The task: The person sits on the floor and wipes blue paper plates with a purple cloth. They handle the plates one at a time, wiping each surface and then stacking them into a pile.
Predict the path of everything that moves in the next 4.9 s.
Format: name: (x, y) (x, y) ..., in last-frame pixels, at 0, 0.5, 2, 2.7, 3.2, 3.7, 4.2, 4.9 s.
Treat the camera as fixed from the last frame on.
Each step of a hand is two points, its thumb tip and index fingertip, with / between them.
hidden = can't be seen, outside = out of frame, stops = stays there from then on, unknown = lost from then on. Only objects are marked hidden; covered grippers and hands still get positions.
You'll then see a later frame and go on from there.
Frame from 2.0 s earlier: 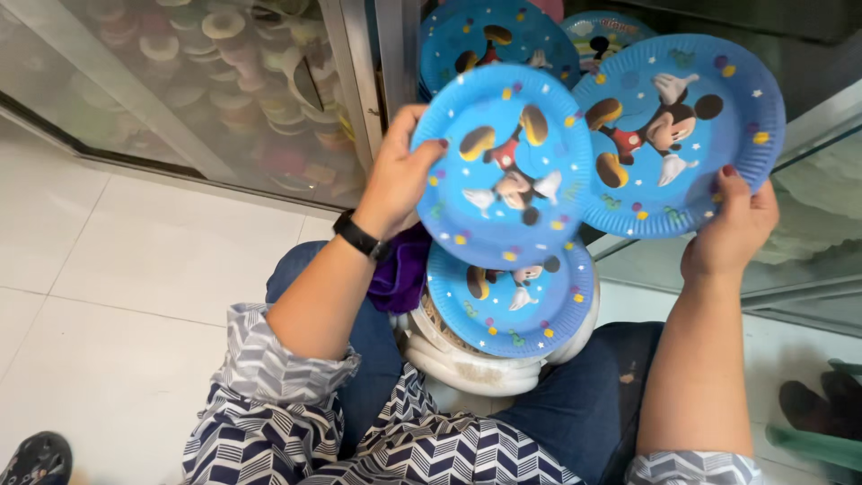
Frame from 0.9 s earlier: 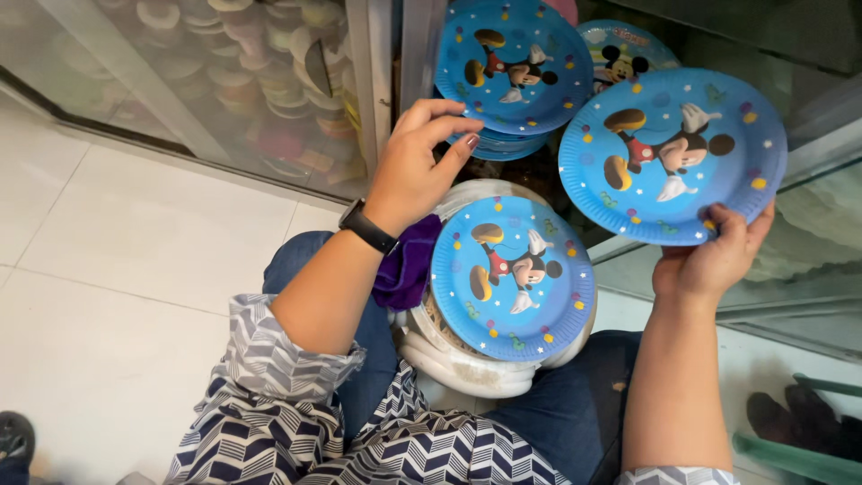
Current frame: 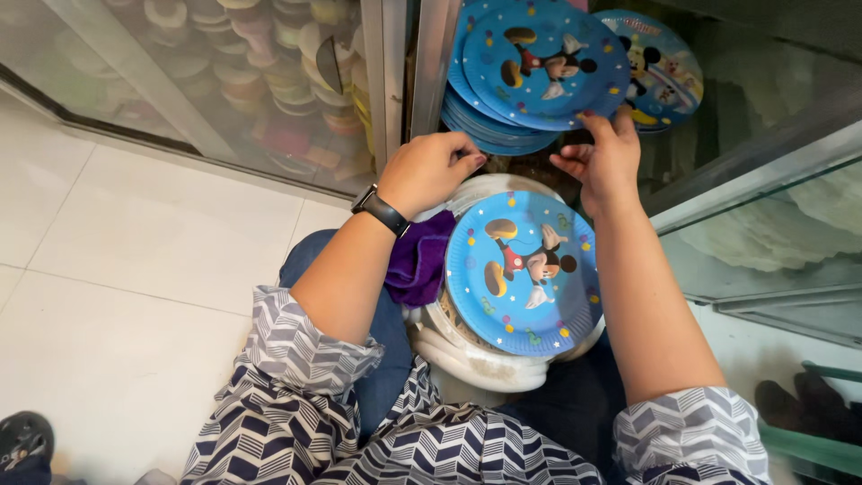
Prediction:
purple cloth: (420, 259) (420, 259) (552, 299) (476, 275) stops
blue Mickey paper plate: (545, 62) (532, 100) (532, 100) (532, 100) (532, 100) hidden hidden hidden
blue Mickey paper plate: (525, 272) (525, 272) (513, 259) (547, 263) (561, 269) (552, 96) (546, 88) (530, 87)
left hand: (476, 165)/(481, 165) (482, 162)/(477, 170) (521, 331)/(546, 325) (480, 247)/(455, 232) (504, 230)/(507, 206) (477, 141)/(477, 101) (550, 177)/(564, 150) (536, 132)/(544, 119)
right hand: (587, 118)/(608, 104) (556, 133)/(602, 82) (536, 221)/(534, 189) (574, 227)/(570, 197) (581, 218)/(586, 200) (702, 171)/(650, 148) (625, 184)/(624, 162) (610, 191)/(608, 169)

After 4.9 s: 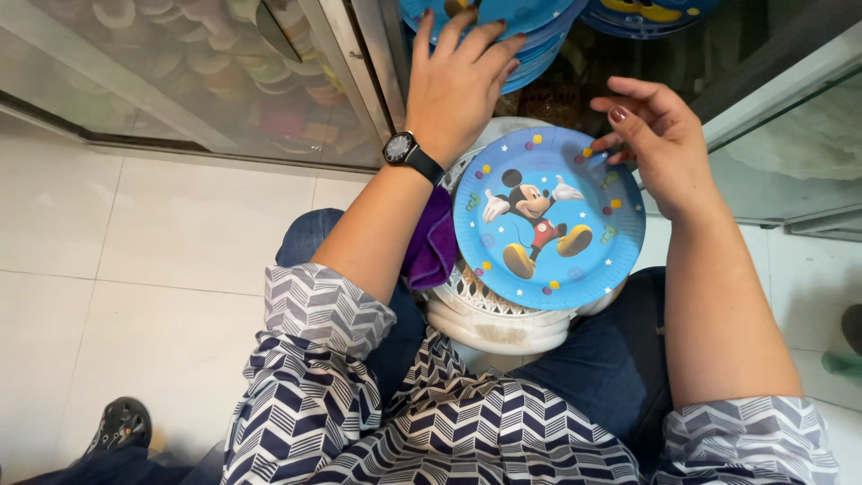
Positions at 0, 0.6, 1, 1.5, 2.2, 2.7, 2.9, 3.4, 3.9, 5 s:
purple cloth: (430, 242) (430, 242) (430, 242) (430, 242) (431, 156) (547, 172) (580, 240) (415, 204) (407, 219) (407, 219)
blue Mickey paper plate: (496, 7) (495, 20) (489, 36) stops
left hand: (516, 63)/(523, 44) (518, 75)/(525, 35) (505, 195)/(497, 143) (493, 203)/(487, 152) (411, 191)/(423, 151) (552, 193)/(562, 175) (580, 268)/(593, 258) (415, 211)/(408, 179) (473, 184)/(462, 150) (527, 337)/(581, 269)
right hand: (616, 118)/(613, 91) (612, 125)/(610, 99) (582, 184)/(593, 139) (578, 177)/(569, 145) (598, 164)/(597, 131) (601, 152)/(589, 141) (594, 175)/(589, 144) (587, 173)/(587, 148) (589, 179)/(587, 147) (590, 182)/(585, 146)

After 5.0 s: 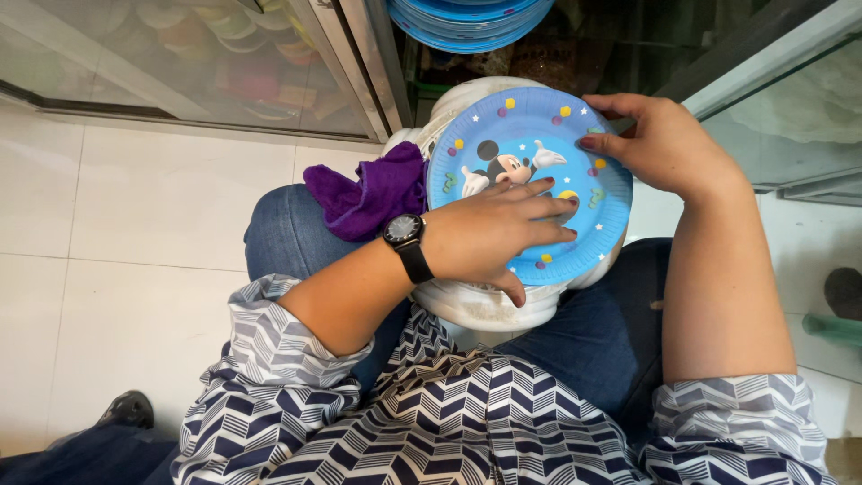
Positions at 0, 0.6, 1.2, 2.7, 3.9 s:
purple cloth: (366, 191) (366, 191) (366, 191) (366, 191) (387, 196)
blue Mickey paper plate: (529, 186) (589, 109) outside outside outside
blue Mickey paper plate: hidden (543, 201) (543, 201) (531, 185) (645, 78)
left hand: (516, 316)/(573, 245) (517, 168)/(525, 152) (524, 58)/(520, 48) (482, 305)/(566, 229) (402, 252)/(419, 134)
right hand: (585, 152)/(580, 111) (721, 38)/(638, 48) (816, 9)/outside (589, 137)/(585, 107) (743, 49)/(724, 5)

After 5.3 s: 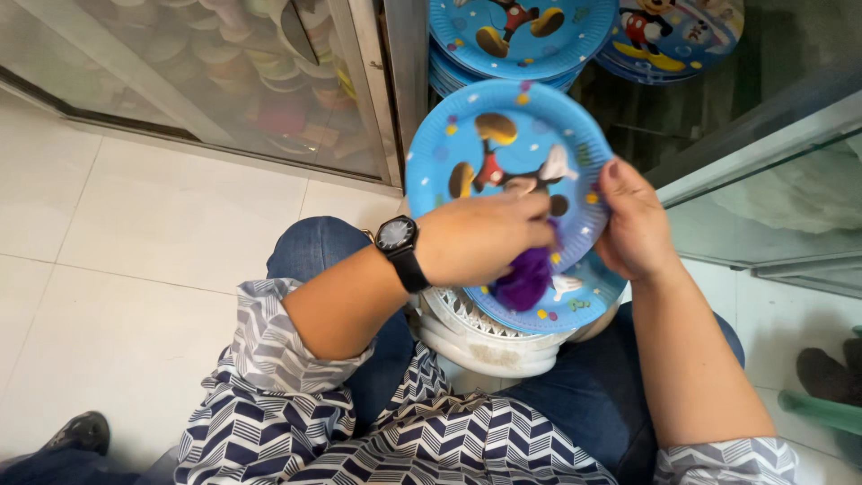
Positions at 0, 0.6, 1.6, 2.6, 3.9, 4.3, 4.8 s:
purple cloth: (525, 273) (420, 198) (418, 208) (416, 209) (470, 88) (504, 172) (518, 199)
blue Mickey paper plate: (509, 175) (558, 13) (532, 22) (532, 22) (532, 22) hidden hidden
blue Mickey paper plate: (552, 280) (552, 280) (552, 280) (541, 241) (523, 126) (564, 106) (529, 94)
left hand: (512, 266)/(554, 254) (415, 209)/(428, 181) (420, 222)/(434, 191) (419, 228)/(433, 193) (479, 129)/(486, 76) (491, 212)/(511, 181) (496, 242)/(529, 204)
right hand: (602, 175)/(578, 168) (635, 76)/(644, 36) (582, 183)/(591, 132) (583, 194)/(577, 170) (582, 174)/(568, 141) (655, 153)/(622, 115) (610, 152)/(586, 134)

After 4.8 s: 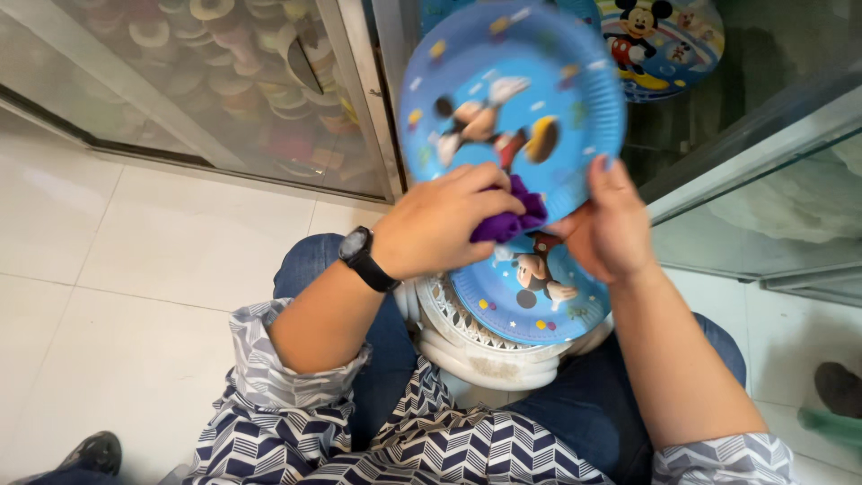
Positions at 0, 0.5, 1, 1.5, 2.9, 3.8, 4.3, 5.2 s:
purple cloth: (512, 213) (428, 122) (420, 121) (420, 123) (427, 120) (429, 124) (427, 123) (537, 197)
blue Mickey paper plate: (512, 115) (547, 44) (509, 35) stops
blue Mickey paper plate: (533, 269) (533, 269) (533, 269) (533, 269) (534, 253) (534, 252) (553, 242) (483, 155)
left hand: (491, 254)/(521, 216) (426, 139)/(436, 100) (420, 135)/(425, 95) (423, 142)/(421, 100) (430, 158)/(436, 98) (431, 160)/(439, 104) (431, 160)/(437, 102) (545, 236)/(558, 185)
right hand: (598, 166)/(574, 150) (599, 103)/(601, 73) (545, 148)/(562, 105) (527, 154)/(530, 104) (582, 221)/(580, 192) (578, 216)/(582, 188) (589, 181)/(605, 183) (577, 184)/(564, 170)

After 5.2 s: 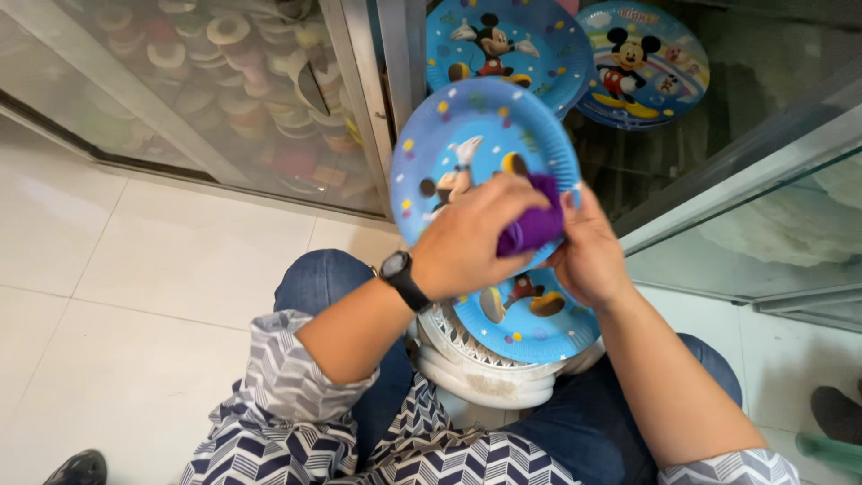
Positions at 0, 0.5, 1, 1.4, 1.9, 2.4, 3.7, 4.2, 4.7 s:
purple cloth: (533, 218) (523, 233) (416, 133) (405, 134) (401, 132) (406, 134) (412, 138) (427, 153) (495, 185)
blue Mickey paper plate: (482, 178) (466, 223) (582, 96) (512, 60) (509, 79) stops
blue Mickey paper plate: (528, 294) (528, 294) (528, 294) (528, 294) (528, 294) (528, 294) (538, 250) (567, 224) (501, 218)
left hand: (541, 256)/(554, 208) (522, 270)/(538, 225) (440, 159)/(430, 119) (431, 140)/(410, 107) (424, 138)/(405, 105) (430, 139)/(413, 109) (436, 145)/(419, 113) (449, 165)/(444, 129) (509, 221)/(512, 175)
right hand: (572, 207)/(559, 193) (558, 225)/(541, 213) (646, 144)/(695, 122) (566, 125)/(568, 95) (577, 187)/(591, 137) (572, 237)/(575, 217) (584, 226)/(585, 204) (620, 188)/(625, 153) (524, 246)/(532, 157)

